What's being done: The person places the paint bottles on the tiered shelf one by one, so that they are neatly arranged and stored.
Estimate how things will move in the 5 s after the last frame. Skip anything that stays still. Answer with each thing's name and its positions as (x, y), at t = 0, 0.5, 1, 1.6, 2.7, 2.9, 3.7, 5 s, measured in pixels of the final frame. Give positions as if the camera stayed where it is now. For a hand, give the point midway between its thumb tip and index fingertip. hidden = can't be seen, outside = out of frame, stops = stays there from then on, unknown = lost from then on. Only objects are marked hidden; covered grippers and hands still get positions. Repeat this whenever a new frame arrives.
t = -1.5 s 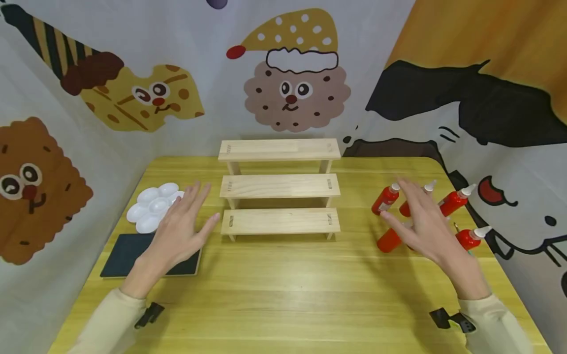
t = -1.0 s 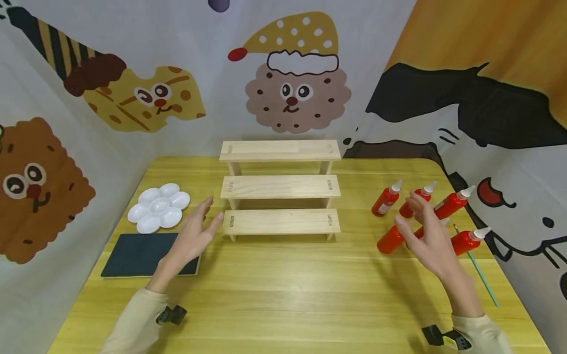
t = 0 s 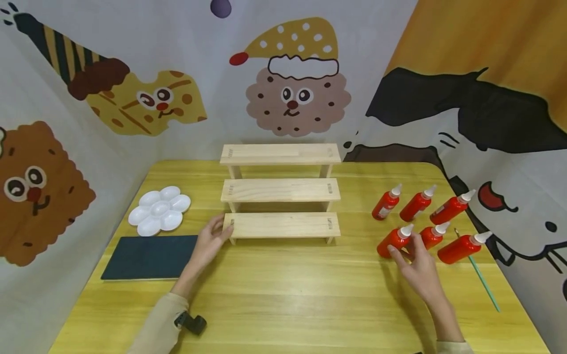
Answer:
red paint bottle with white nozzle: (394, 243) (391, 240) (386, 221) (371, 198) (309, 162) (296, 152) (251, 137) (240, 136)
right hand: (396, 241) (393, 239) (388, 221) (370, 197) (308, 158) (293, 149) (246, 131) (260, 114)

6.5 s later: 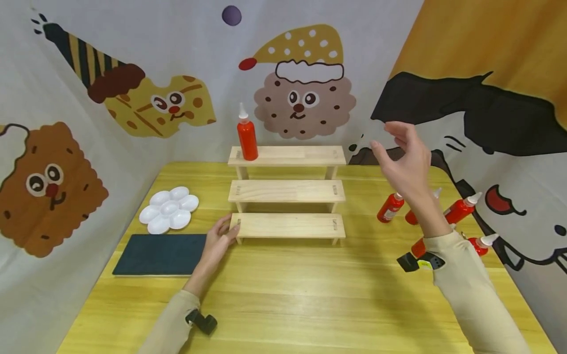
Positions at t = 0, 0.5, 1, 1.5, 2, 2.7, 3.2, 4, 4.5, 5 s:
red paint bottle with white nozzle: (423, 246) (423, 246) (423, 246) (423, 246) (423, 246) (432, 243) (433, 236) (422, 204) (388, 174) (342, 155)
right hand: (383, 133) (423, 159) (448, 189) (456, 214) (442, 234) (436, 239) (435, 232) (424, 198) (387, 168) (341, 148)

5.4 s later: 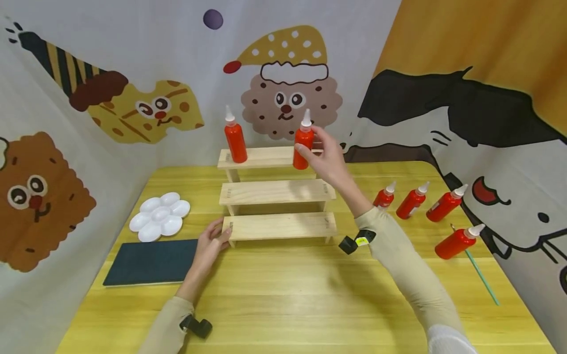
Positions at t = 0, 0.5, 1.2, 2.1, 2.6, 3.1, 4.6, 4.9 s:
red paint bottle with white nozzle: (303, 146) (283, 141) (275, 138) stops
right hand: (301, 137) (279, 133) (274, 130) (319, 123) (358, 128) (388, 131) (480, 187) (484, 201)

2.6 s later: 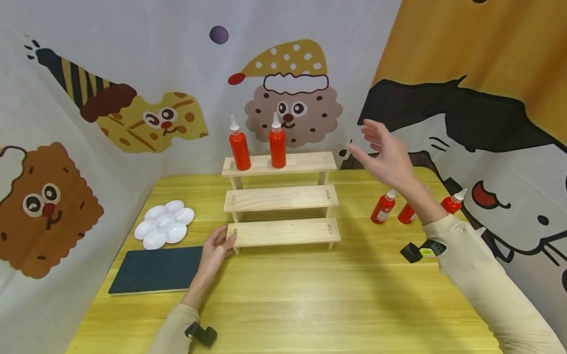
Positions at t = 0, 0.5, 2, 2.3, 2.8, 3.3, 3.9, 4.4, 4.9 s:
red paint bottle with white nozzle: (454, 244) (454, 244) (454, 244) (454, 244) (454, 244) (452, 245) (454, 218) (430, 189) (397, 161)
right hand: (358, 135) (387, 137) (478, 190) (482, 204) (469, 229) (461, 239) (470, 213) (445, 182) (407, 151)

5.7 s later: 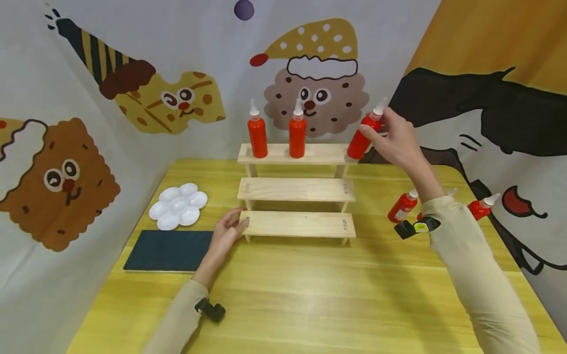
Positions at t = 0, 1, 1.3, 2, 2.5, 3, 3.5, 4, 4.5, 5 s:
red paint bottle with white nozzle: (366, 135) (341, 134) stops
red paint bottle with white nozzle and label: (403, 206) (403, 206) (403, 206) (403, 206) (403, 206) (403, 206) (403, 206) (405, 197) (398, 181) (378, 171)
right hand: (367, 121) (340, 122) (356, 122) (395, 155) (406, 175) (408, 191) (405, 205) (407, 196) (397, 180) (375, 170)

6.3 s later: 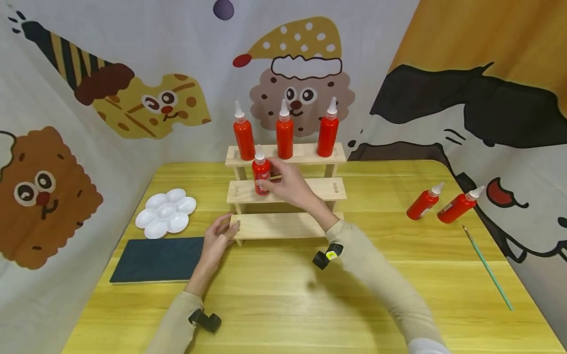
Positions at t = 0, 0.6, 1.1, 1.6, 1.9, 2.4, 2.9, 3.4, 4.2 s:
red paint bottle with white nozzle and label: (261, 174) (248, 176) stops
right hand: (259, 173) (246, 175) (261, 172) (304, 167) (334, 163) (379, 161) (420, 166) (444, 180) (431, 197)

